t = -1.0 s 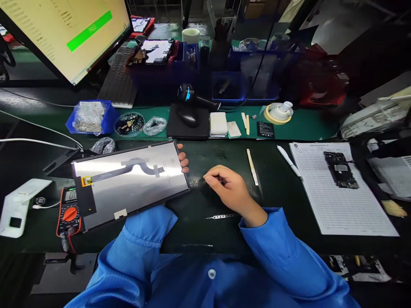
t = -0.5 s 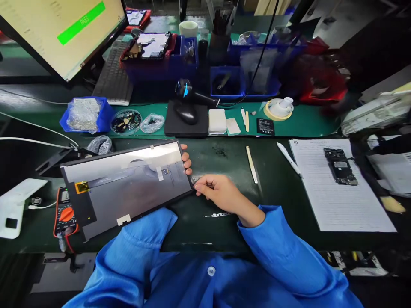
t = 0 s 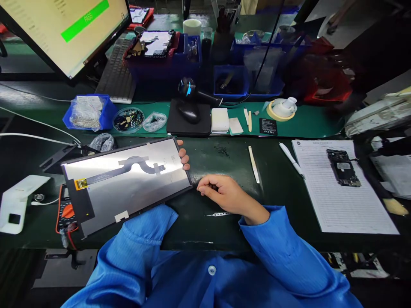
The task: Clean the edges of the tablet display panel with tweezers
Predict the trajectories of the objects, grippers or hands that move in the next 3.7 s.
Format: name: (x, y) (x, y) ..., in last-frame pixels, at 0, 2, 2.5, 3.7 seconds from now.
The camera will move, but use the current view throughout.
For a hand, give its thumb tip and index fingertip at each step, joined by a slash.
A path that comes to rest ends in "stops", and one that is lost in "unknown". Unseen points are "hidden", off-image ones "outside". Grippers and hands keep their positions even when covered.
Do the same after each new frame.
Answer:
tablet display panel with silver back and flex cable: (128, 184) (153, 203) (151, 202) (155, 202)
left hand: (164, 141)/(179, 142) (173, 149)/(184, 160) (165, 148)/(175, 161) (170, 147)/(180, 163)
right hand: (200, 188)/(199, 193) (211, 168)/(207, 173) (206, 180)/(205, 188) (201, 175)/(201, 179)

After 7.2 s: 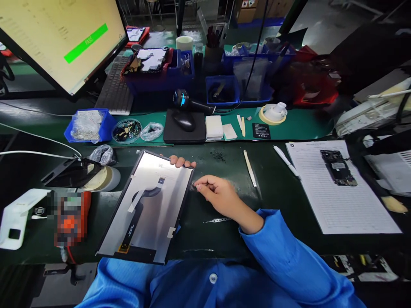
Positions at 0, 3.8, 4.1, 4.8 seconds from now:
tablet display panel with silver back and flex cable: (150, 206) (169, 219) (170, 222) (168, 223)
left hand: (159, 156)/(172, 166) (161, 158)/(178, 169) (170, 159)/(186, 171) (163, 159)/(183, 170)
right hand: (198, 186)/(194, 186) (198, 184)/(198, 187) (200, 188)/(200, 191) (201, 191)/(203, 193)

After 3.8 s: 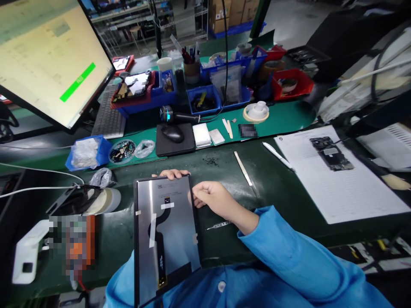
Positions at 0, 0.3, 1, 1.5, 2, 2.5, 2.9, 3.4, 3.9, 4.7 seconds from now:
left hand: (152, 175)/(171, 181) (159, 175)/(178, 183) (153, 176)/(174, 182) (145, 178)/(164, 178) (150, 174)/(168, 181) (153, 176)/(172, 183) (160, 175)/(179, 184) (154, 176)/(175, 181) (151, 175)/(171, 180) (158, 174)/(178, 182)
right hand: (192, 193)/(193, 195) (196, 197)/(195, 199) (197, 199)/(199, 201) (197, 207)/(197, 210) (196, 192)/(196, 196) (189, 195)/(193, 199) (198, 198)/(198, 201) (198, 199)/(199, 202) (193, 192)/(193, 195) (199, 198)/(198, 201)

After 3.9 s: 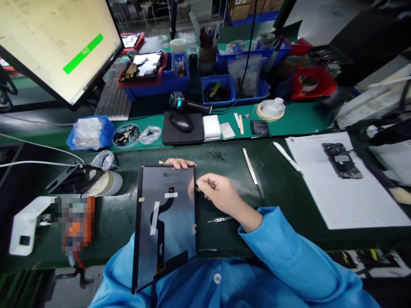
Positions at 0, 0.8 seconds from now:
right hand: (199, 183)/(198, 187) (203, 191)/(202, 193)

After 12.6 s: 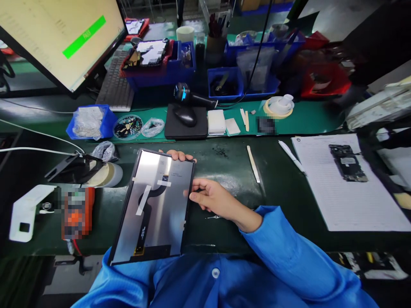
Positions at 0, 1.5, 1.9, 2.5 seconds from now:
right hand: (188, 195)/(187, 190) (194, 210)/(197, 211) (193, 209)/(198, 209) (191, 199)/(191, 201)

